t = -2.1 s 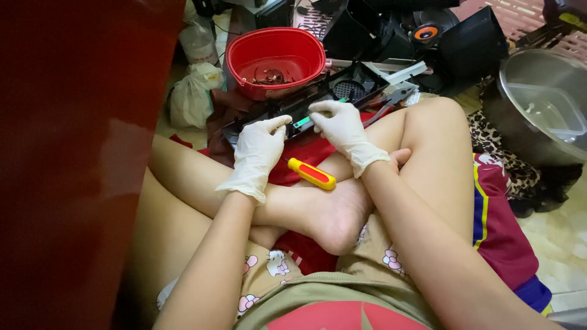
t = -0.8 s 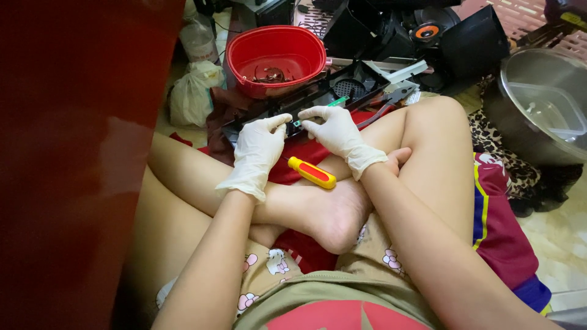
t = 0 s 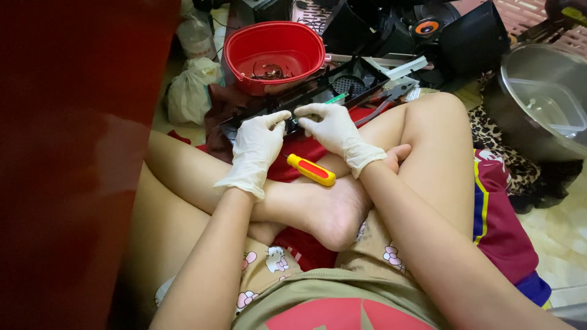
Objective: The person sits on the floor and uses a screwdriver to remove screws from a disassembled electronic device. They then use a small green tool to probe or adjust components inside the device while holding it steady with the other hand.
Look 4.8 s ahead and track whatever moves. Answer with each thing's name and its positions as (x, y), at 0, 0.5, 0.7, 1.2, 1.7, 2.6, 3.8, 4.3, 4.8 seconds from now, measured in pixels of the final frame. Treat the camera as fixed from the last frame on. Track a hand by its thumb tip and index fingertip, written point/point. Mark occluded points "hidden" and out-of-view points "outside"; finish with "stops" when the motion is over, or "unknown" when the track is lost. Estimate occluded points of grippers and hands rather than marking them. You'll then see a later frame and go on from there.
small tan circuit board: hidden hidden hidden hidden hidden hidden (339, 95) (369, 66) (351, 82)
right hand: (302, 125)/(294, 113) (300, 126)/(293, 113) (301, 127)/(292, 114) (302, 122)/(294, 109) (309, 117)/(305, 108) (324, 109)/(319, 100) (335, 97)/(336, 83) (366, 73)/(371, 60) (352, 87)/(358, 76)

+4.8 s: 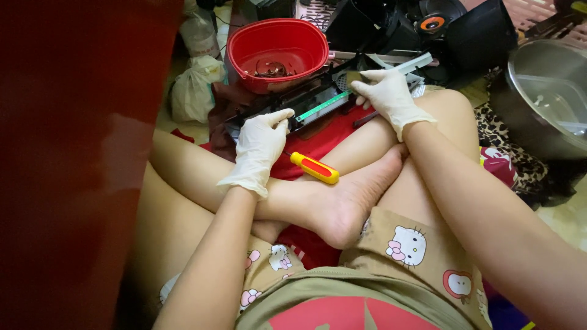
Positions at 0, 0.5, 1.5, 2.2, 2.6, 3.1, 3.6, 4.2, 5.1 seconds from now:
yellow and red screwdriver: (314, 168) (314, 168) (314, 168) (314, 168) (314, 168) (314, 168) (314, 168) (313, 169) (328, 137)
small tan circuit board: (354, 80) (353, 82) (305, 133) (314, 125) (287, 47) (275, 59) (262, 72) stops
left hand: (284, 124)/(291, 113) (284, 123)/(291, 112) (302, 112)/(303, 122) (317, 125)/(309, 128) (295, 56)/(289, 57) (302, 51)/(295, 63) (274, 96)/(263, 86) (273, 88)/(280, 102) (285, 90)/(290, 106)
right hand: (355, 84)/(361, 73) (350, 90)/(351, 82) (310, 139)/(314, 129) (310, 134)/(315, 125) (348, 105)/(349, 101) (350, 107)/(346, 106) (341, 109)/(343, 101) (300, 164)/(305, 141) (315, 142)/(314, 115)

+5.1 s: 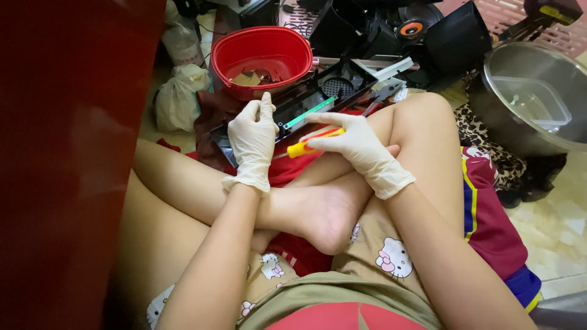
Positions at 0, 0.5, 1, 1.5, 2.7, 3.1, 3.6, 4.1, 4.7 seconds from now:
yellow and red screwdriver: (314, 143) (352, 114) (347, 113) (348, 106) (349, 91) (343, 87) (295, 98) (316, 93) (290, 96)
black plastic device housing with green strip: (297, 105) (297, 105) (297, 105) (297, 105) (292, 112) (292, 111) (285, 116) (287, 115) (273, 113)
left hand: (269, 97)/(275, 113) (281, 98)/(283, 117) (251, 89)/(268, 124) (242, 86)/(263, 123) (293, 138)/(286, 130) (290, 135)/(285, 132) (292, 139)/(288, 135) stops
right hand: (301, 149)/(299, 122) (356, 88)/(364, 90) (356, 96)/(342, 91) (347, 104)/(338, 81) (332, 84)/(347, 77) (326, 86)/(339, 77) (273, 116)/(282, 97) (286, 101)/(295, 100) (268, 107)/(269, 107)

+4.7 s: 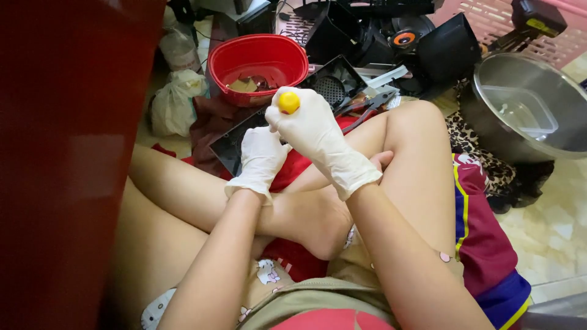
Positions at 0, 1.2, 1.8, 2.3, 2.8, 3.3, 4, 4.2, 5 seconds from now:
yellow and red screwdriver: (288, 104) (299, 106) (305, 104) (308, 109) (316, 115) (326, 127) (315, 118) (311, 123) (306, 122)
black plastic device housing with green strip: (271, 119) (274, 122) (282, 117) (282, 116) (285, 112) (287, 115) (286, 112) stops
right hand: (267, 114)/(269, 114) (278, 120)/(294, 116) (290, 107)/(306, 97) (295, 124)/(303, 112) (305, 124)/(312, 119) (326, 138)/(318, 126) (307, 132)/(314, 108) (306, 120)/(317, 109) (301, 114)/(311, 112)

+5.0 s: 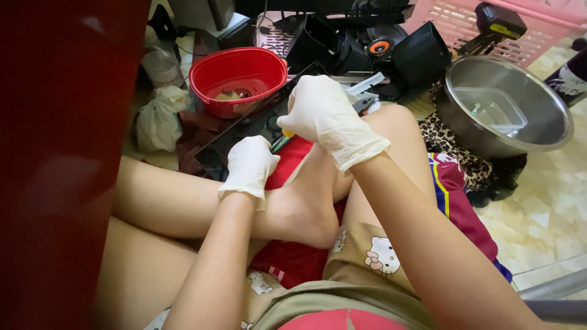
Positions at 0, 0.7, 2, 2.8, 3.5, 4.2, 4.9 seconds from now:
yellow and red screwdriver: (289, 130) (287, 131) (290, 133) (322, 124) (342, 134) (344, 163) (336, 182)
black plastic device housing with green strip: (266, 121) (261, 124) (276, 114) (281, 111) (294, 126) (277, 116) (282, 108)
left hand: (271, 159)/(271, 154) (269, 153)/(269, 152) (276, 155)/(291, 145) (248, 127)/(250, 123) (263, 141)/(263, 134) (261, 145)/(254, 132) (253, 126)/(239, 120)
right hand: (284, 123)/(294, 120) (282, 118)/(290, 114) (286, 135)/(289, 132) (313, 123)/(318, 118) (335, 134)/(342, 131) (347, 147)/(341, 155) (339, 176)/(323, 163)

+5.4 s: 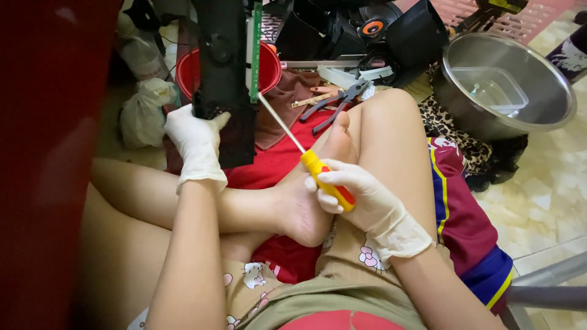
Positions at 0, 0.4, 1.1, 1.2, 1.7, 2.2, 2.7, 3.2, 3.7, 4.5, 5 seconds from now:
yellow and red screwdriver: (327, 181) (323, 180) (322, 180) (322, 180) (324, 176) (321, 156) (322, 162) (332, 155) (329, 169) (320, 171) (316, 165)
black plastic device housing with green strip: (225, 64) (245, 63) (246, 60) (246, 61) (253, 65) (280, 63) (275, 60) (260, 60) (281, 84) (291, 104) (280, 113)
left hand: (226, 116)/(211, 111) (220, 114)/(213, 110) (225, 113)/(214, 109) (225, 112)/(215, 109) (219, 108)/(213, 106) (217, 100)/(222, 93) (217, 101)/(222, 85) (215, 102)/(216, 93) (220, 105)/(221, 94) (235, 129)/(238, 115) (245, 139)/(243, 104)
right hand: (321, 173)/(311, 164) (314, 157)/(308, 171) (312, 156)/(308, 171) (312, 157)/(306, 171) (317, 153)/(308, 166) (311, 155)/(314, 153) (313, 171)/(321, 151) (321, 166)/(324, 138) (326, 178)/(322, 152) (318, 178)/(313, 157) (319, 176)/(309, 156)

